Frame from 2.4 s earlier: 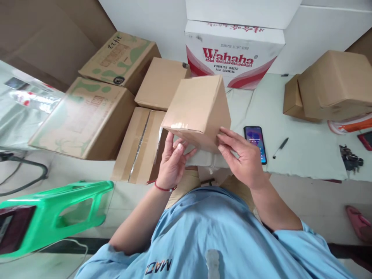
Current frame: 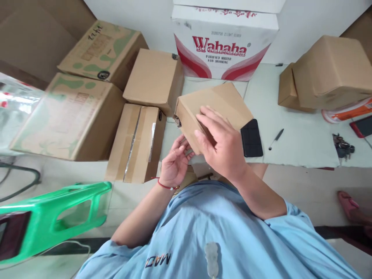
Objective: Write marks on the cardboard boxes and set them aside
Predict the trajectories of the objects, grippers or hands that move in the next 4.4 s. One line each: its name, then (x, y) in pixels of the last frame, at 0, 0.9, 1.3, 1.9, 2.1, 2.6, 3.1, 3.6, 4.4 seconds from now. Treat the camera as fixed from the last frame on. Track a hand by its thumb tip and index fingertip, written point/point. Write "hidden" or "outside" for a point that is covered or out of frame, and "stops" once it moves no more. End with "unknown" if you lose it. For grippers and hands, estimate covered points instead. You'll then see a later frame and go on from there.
cardboard box with black-ringed corner hole: (212, 115) (209, 124) (219, 137) (218, 118) (220, 123) (221, 121) (219, 123) stops
black pen: (277, 138) (277, 138) (277, 138) (275, 140) (276, 133) (338, 115) (238, 102) (240, 101) (238, 96)
left hand: (183, 146)/(186, 135) (196, 159)/(187, 144) (198, 166)/(185, 147) (212, 159)/(212, 133) (205, 157)/(211, 139) (206, 156)/(212, 137) stops
right hand: (198, 130)/(189, 113) (223, 168)/(222, 155) (245, 163)/(250, 137) (276, 139)/(271, 132) (277, 138)/(272, 136) (312, 109)/(323, 114) (214, 97)/(216, 107) (220, 95)/(221, 106) (219, 91)/(218, 94)

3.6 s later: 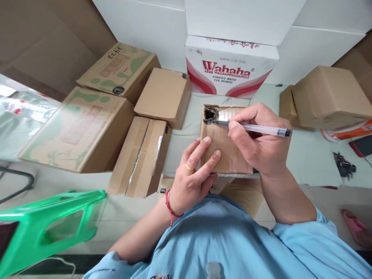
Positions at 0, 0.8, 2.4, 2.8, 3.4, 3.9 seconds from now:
cardboard box with black-ringed corner hole: (227, 139) (226, 141) (239, 128) (242, 122) (239, 119) (236, 117)
black pen: (251, 127) (249, 122) (269, 123) stops
black smartphone: hidden hidden (253, 149) (264, 154) (250, 125) (253, 131)
left hand: (213, 171)/(221, 154) (215, 172)/(222, 154) (222, 153)/(233, 147) (228, 145)/(238, 137) unknown
right hand: (232, 120)/(232, 130) (232, 117)/(229, 119) (243, 158)/(260, 153) (254, 161)/(273, 156) (229, 144)/(274, 126) (234, 148)/(277, 132)

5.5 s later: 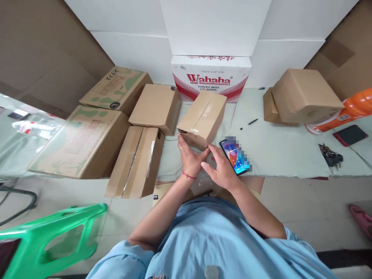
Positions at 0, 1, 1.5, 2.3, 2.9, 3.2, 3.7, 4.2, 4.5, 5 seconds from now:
cardboard box with black-ringed corner hole: (202, 119) (89, 78) stops
taped cardboard box with loose flap: (305, 95) (305, 95) (305, 95) (233, 161) (189, 167) (188, 162) (194, 156) (195, 160) (196, 152) (195, 155)
left hand: (210, 147)/(178, 132) (59, 85)/(97, 111) (198, 170)/(201, 167) (176, 166)/(187, 156) unknown
right hand: (202, 162)/(205, 145) (246, 165)/(241, 164) (319, 116)/(303, 125) (261, 164)/(251, 156) (218, 158)/(215, 154) (218, 157)/(217, 151) (227, 161)/(228, 148) (247, 180)/(230, 169) (234, 171)/(233, 157) (229, 162)/(230, 147)

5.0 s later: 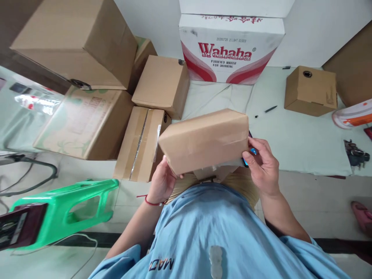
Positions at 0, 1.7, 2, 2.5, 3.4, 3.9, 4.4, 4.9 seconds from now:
taped cardboard box with loose flap: (205, 143) (223, 131) (219, 130) (209, 143) (194, 142) stops
black pen: (271, 109) (271, 109) (271, 109) (271, 109) (269, 109) (284, 112) (256, 115) (252, 116)
left hand: (166, 155)/(176, 156) (203, 146)/(173, 110) (196, 150)/(194, 126) (203, 183)/(195, 157) (210, 176)/(201, 155) (226, 194)/(219, 167) (221, 183)/(222, 153) (221, 184)/(222, 154)
right hand: (243, 154)/(246, 137) (238, 155)/(238, 144) (229, 158)/(227, 155) (212, 173)/(215, 178) (270, 117)/(267, 107) (277, 109)/(282, 113) (257, 106)/(262, 114) (226, 117)/(225, 118)

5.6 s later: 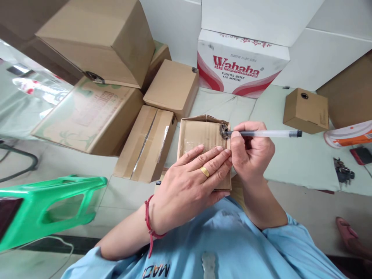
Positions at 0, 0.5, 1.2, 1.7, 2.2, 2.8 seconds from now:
taped cardboard box with loose flap: (205, 150) (205, 149) (195, 143) (209, 144) (214, 139) (201, 133)
black pen: (264, 133) (282, 145) (279, 155) (277, 143) stops
black smartphone: (248, 155) (248, 155) (248, 155) (246, 152) (255, 154) (265, 175)
left hand: (230, 188)/(233, 161) (231, 189)/(233, 161) (217, 179)/(220, 156) (224, 173)/(234, 158) (228, 171)/(237, 156) (220, 167)/(227, 168)
right hand: (234, 133)/(232, 134) (248, 137)/(247, 135) (282, 156)/(284, 146) (237, 163)/(253, 154) (245, 163)/(258, 151) (218, 178)/(262, 153)

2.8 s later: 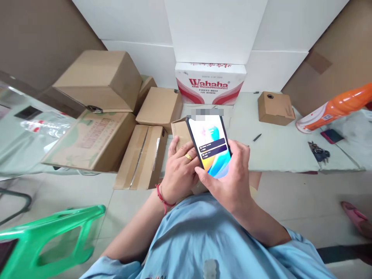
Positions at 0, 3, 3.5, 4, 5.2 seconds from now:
taped cardboard box with loose flap: (185, 138) (73, 142) stops
small flat cardboard box: (276, 108) hidden hidden (256, 114) (199, 136)
black smartphone: (210, 145) (236, 149) stops
left hand: (200, 159)/(208, 160) (194, 162)/(196, 163) (194, 162)/(196, 163) (196, 162)/(196, 163) (195, 149)/(188, 141)

